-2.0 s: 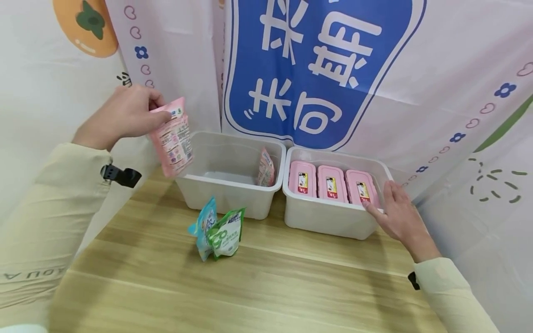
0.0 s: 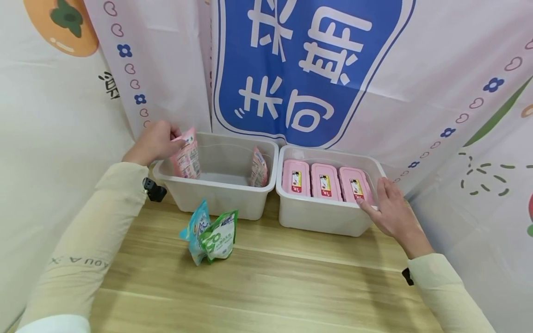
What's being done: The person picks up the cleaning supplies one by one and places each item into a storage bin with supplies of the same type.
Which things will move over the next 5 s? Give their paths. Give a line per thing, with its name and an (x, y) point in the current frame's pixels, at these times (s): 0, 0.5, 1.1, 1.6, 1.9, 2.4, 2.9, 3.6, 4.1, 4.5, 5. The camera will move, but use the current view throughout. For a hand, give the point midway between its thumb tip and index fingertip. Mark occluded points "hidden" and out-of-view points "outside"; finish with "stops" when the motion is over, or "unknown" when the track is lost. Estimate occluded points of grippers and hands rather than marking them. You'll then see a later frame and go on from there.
pink detergent pouch: (186, 156) (187, 161) (188, 164) (191, 165) (195, 165) (194, 165) stops
left hand: (177, 144) (180, 153) (182, 159) (182, 164) (183, 166) (183, 167) (180, 160) (184, 168) (186, 187) (189, 206) (188, 219)

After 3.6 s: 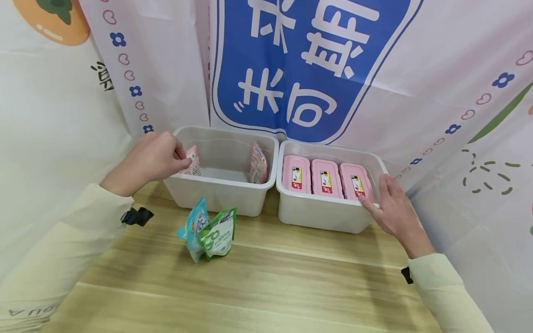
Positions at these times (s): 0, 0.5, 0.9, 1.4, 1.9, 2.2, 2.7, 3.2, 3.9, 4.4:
blue detergent pouch: (195, 228) (195, 228) (195, 228) (195, 228) (196, 229) (196, 228) (194, 222) (189, 220) (186, 203) (189, 185)
left hand: (181, 164) (183, 185) (186, 204) (186, 217) (184, 221) (180, 219) (177, 212) (173, 208) (171, 191) (175, 169)

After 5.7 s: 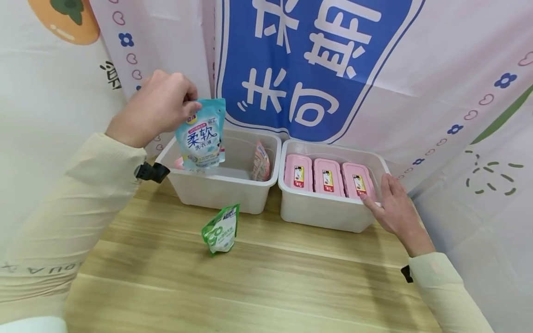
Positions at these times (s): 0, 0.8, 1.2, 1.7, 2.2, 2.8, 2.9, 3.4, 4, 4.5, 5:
blue detergent pouch: (202, 135) (207, 137) (207, 143) (210, 153) (212, 158) (215, 165) stops
left hand: (192, 109) (199, 114) (197, 121) (201, 134) (204, 143) (205, 154) (205, 155) (206, 158) (205, 159) (204, 155) (199, 160)

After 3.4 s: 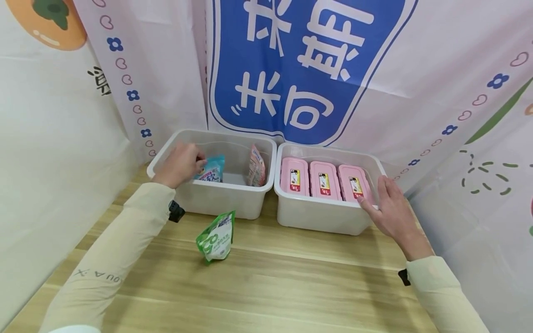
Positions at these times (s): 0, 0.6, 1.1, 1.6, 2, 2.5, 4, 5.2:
left hand: (199, 163) (199, 164) (197, 161) (193, 166) (190, 179) (195, 201) (207, 226) (208, 211)

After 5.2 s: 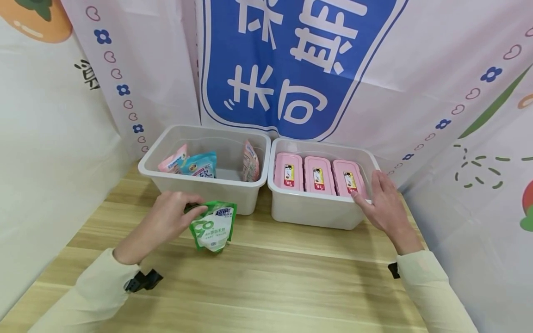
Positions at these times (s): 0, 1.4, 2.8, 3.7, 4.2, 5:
green and white detergent pouch: (213, 226) (211, 189) (223, 142) (226, 149) (228, 155) (230, 161)
left hand: (200, 208) (195, 168) (209, 113) (216, 125) (218, 133) (219, 145)

